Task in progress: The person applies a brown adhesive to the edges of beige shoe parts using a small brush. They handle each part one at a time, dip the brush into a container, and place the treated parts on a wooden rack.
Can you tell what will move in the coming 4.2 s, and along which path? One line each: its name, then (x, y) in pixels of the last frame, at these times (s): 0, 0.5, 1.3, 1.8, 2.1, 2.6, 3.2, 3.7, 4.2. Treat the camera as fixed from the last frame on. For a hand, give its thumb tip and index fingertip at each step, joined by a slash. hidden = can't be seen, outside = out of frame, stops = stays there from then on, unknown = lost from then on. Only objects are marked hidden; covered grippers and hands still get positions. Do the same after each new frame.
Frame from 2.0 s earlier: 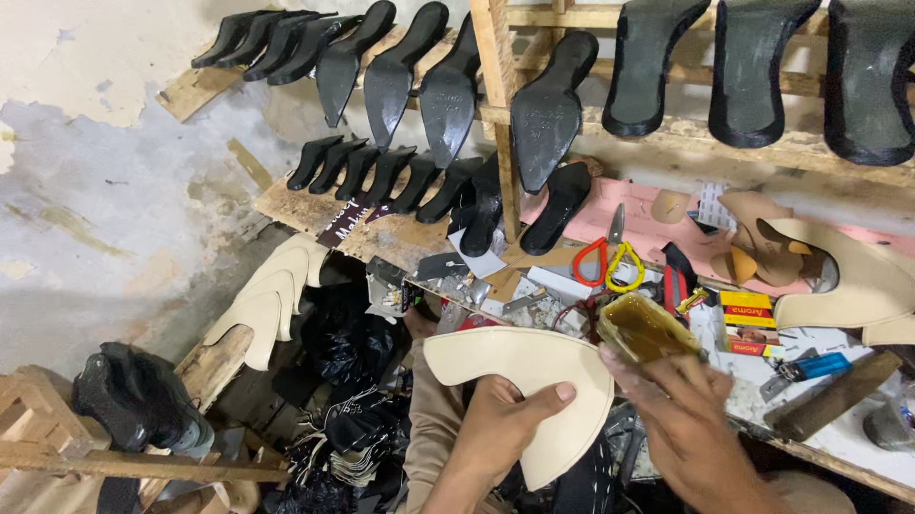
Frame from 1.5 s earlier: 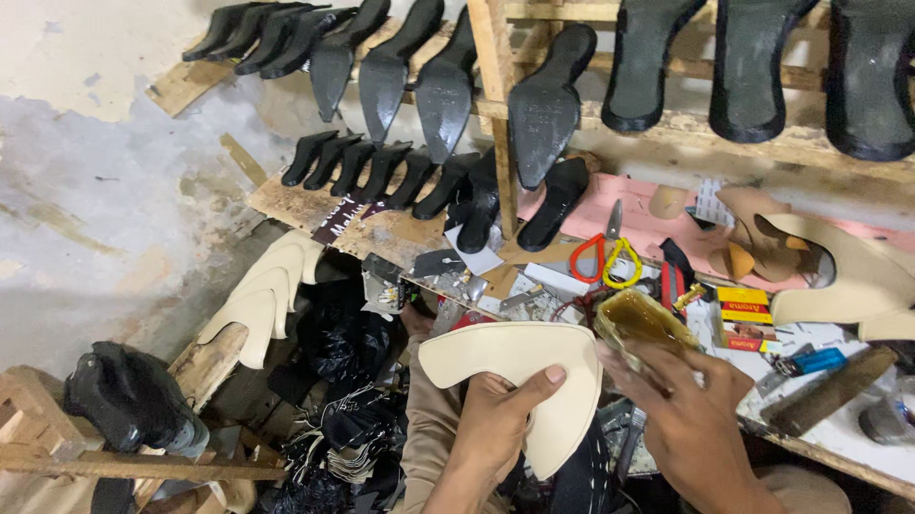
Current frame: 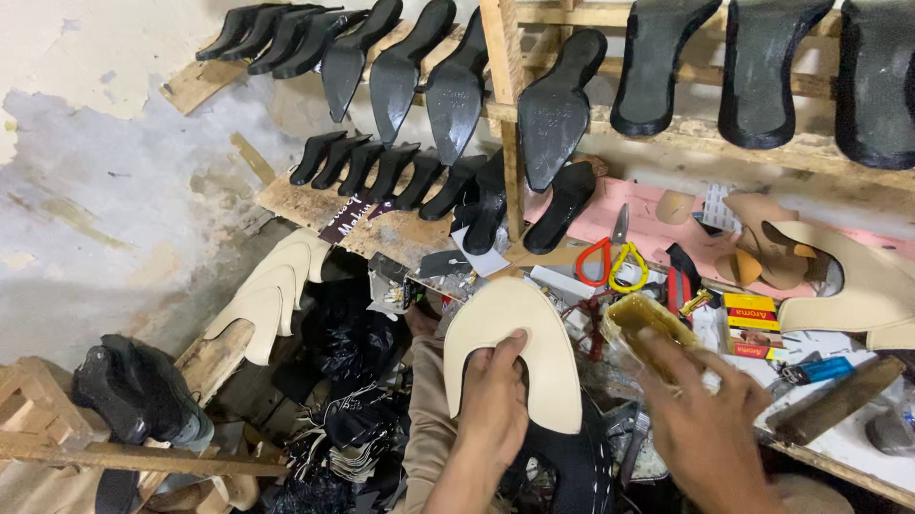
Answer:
beige curved shoe upper: (515, 317) (540, 324) (492, 309) (684, 255) (783, 261) (802, 270) stops
beige curved shoe upper: hidden hidden hidden hidden hidden hidden hidden (536, 389) (604, 443)
left hand: (519, 340)/(527, 336) (581, 373)/(581, 373) (526, 325)/(534, 321) (675, 293)/(672, 268) (766, 290)/(750, 267) (662, 292)/(666, 278) (526, 435)/(540, 413) (505, 369)/(526, 373) (595, 388)/(598, 352)
right hand: (653, 406)/(623, 364) (641, 406)/(621, 353) (646, 430)/(603, 379) (711, 430)/(724, 385) (705, 434)/(719, 402) (694, 416)/(720, 366) (650, 376)/(660, 341) (670, 405)/(681, 374) (657, 400)/(625, 349)

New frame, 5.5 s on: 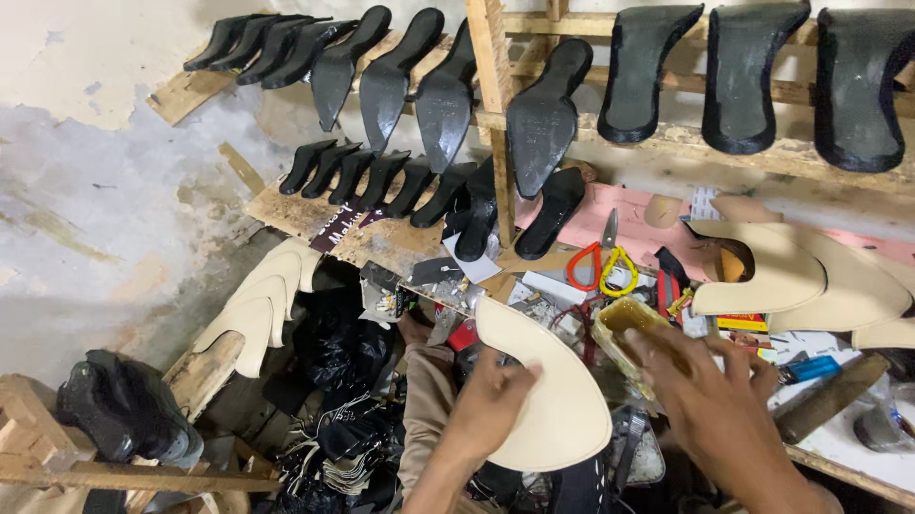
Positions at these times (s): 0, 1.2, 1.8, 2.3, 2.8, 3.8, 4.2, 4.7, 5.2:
beige curved shoe upper: (558, 400) (576, 423) (571, 391) (554, 372) (538, 350) (542, 313) (505, 318) (543, 319) (499, 302)
left hand: (539, 375)/(529, 363) (564, 385)/(570, 364) (576, 410)/(576, 403) (556, 378)/(558, 361) (545, 369)/(544, 386) (577, 355)/(573, 366) (530, 354)/(536, 344) (574, 365)/(582, 363) (538, 330)/(546, 338)
right hand: (658, 403)/(634, 338) (653, 415)/(607, 386) (657, 392)/(595, 347) (660, 411)/(599, 370) (648, 381)/(654, 361) (606, 384)/(614, 328) (635, 389)/(645, 355) (643, 401)/(606, 343) (647, 412)/(596, 363)

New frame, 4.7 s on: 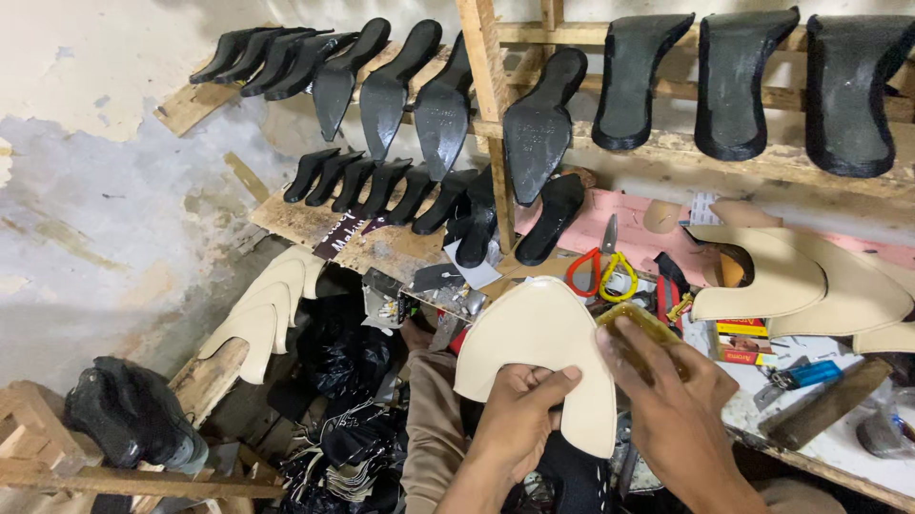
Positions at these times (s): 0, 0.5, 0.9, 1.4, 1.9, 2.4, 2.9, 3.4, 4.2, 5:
beige curved shoe upper: (540, 324) (497, 307) (478, 311) (609, 249) (729, 254) (727, 271) stops
beige curved shoe upper: hidden hidden hidden hidden hidden hidden hidden (550, 401) (563, 427) (590, 435)
left hand: (572, 369)/(581, 367) (536, 335)/(545, 343) (522, 337)/(522, 327) (612, 299)/(614, 280) (699, 287)/(698, 254) (579, 294)/(573, 291) (538, 469)/(541, 441) (530, 446)/(528, 430) (551, 379)/(561, 371) (567, 379)/(568, 350)
right hand: (642, 406)/(604, 348) (646, 416)/(594, 368) (630, 427)/(578, 376) (685, 428)/(666, 370) (709, 424)/(708, 381) (673, 401)/(678, 354) (625, 400)/(627, 340) (594, 425)/(618, 337) (659, 390)/(661, 360) (659, 417)/(606, 366)

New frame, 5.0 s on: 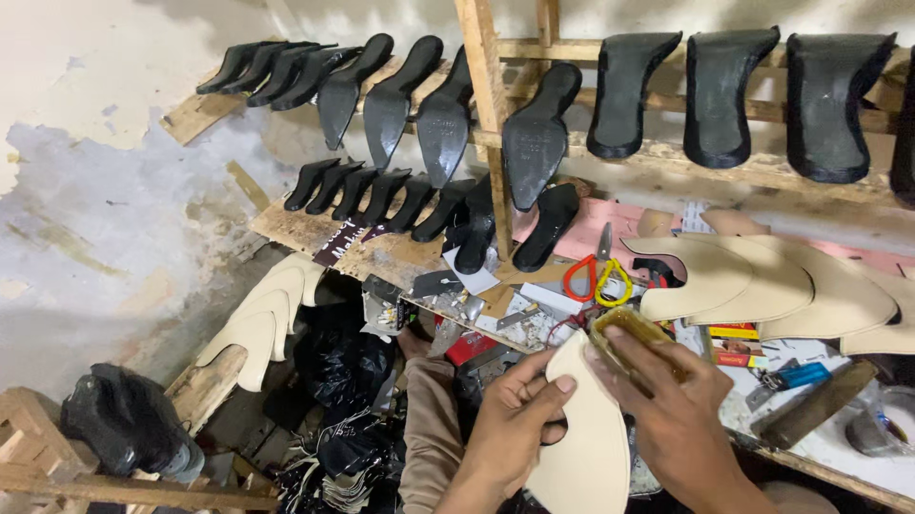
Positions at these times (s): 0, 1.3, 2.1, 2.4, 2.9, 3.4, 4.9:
beige curved shoe upper: (589, 435) (543, 382) (556, 394) (547, 368) (520, 348) (550, 366) (527, 338)
left hand: (566, 380)/(567, 353) (545, 384)/(547, 391) (547, 389)/(549, 385) (540, 369)/(548, 361) (527, 359)/(514, 342) (556, 379)/(565, 368) (531, 353)/(538, 338)
right hand: (656, 418)/(603, 367) (620, 388)/(624, 340) (658, 417)/(588, 376) (651, 420)/(596, 375) (631, 393)/(632, 354) (643, 400)/(601, 350) (641, 413)/(596, 373)

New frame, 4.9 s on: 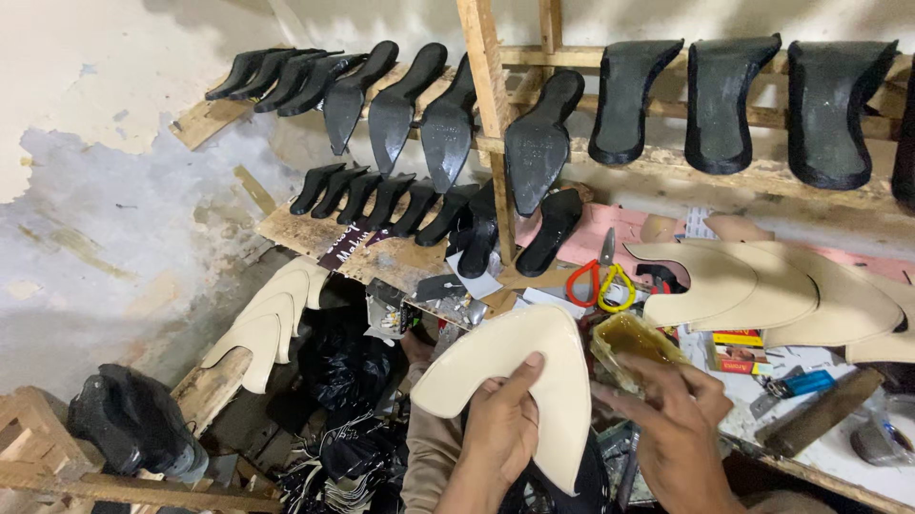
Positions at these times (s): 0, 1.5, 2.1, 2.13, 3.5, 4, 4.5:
beige curved shoe upper: (529, 343) (515, 330) (462, 340) (470, 336) (323, 240) (328, 252) (326, 248)
left hand: (532, 358)/(540, 342) (566, 370)/(574, 371) (512, 352)/(505, 347) (513, 355)/(504, 348) (336, 247)/(307, 244) (346, 245)/(317, 255) (381, 268)/(376, 258)
right hand: (643, 419)/(598, 378) (645, 421)/(596, 357) (619, 436)/(575, 384) (619, 436)/(571, 385) unknown

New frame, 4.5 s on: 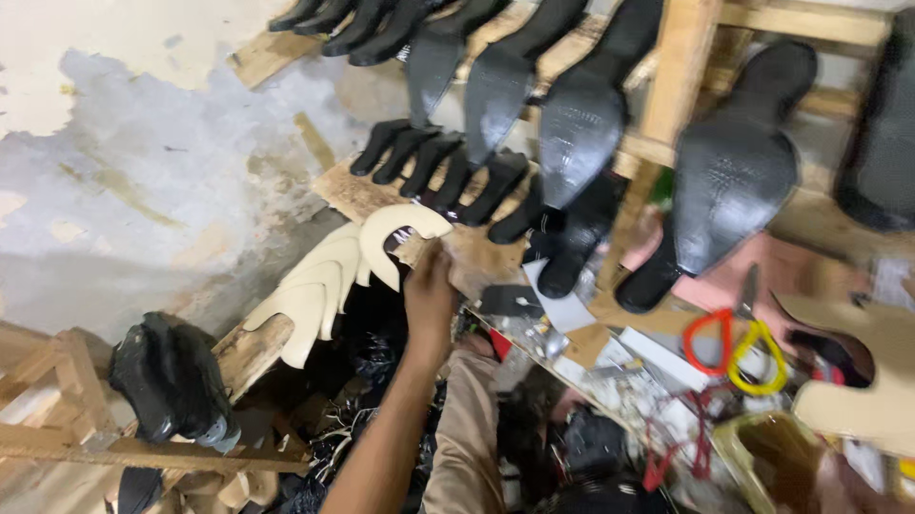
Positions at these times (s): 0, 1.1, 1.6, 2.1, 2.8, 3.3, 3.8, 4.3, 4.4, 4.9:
beige curved shoe upper: hidden (580, 445) (653, 495) outside (688, 503) (704, 463) (687, 475) (671, 475) (684, 492) (682, 459)
left hand: (444, 260)/(439, 244) (569, 473)/(559, 460) (617, 444)/(607, 413) outside/(729, 466) (685, 427)/(683, 375) (687, 431)/(662, 437) (689, 468)/(691, 444) (683, 472)/(684, 451) (695, 484)/(693, 464) (685, 490)/(688, 467)
right hand: (791, 505)/(814, 449) (757, 504)/(770, 458) outside/(796, 483) outside/(768, 470) outside/(760, 488) (761, 509)/(808, 426) outside/(783, 482) outside/(743, 487) outside/(758, 489) outside/(769, 439)

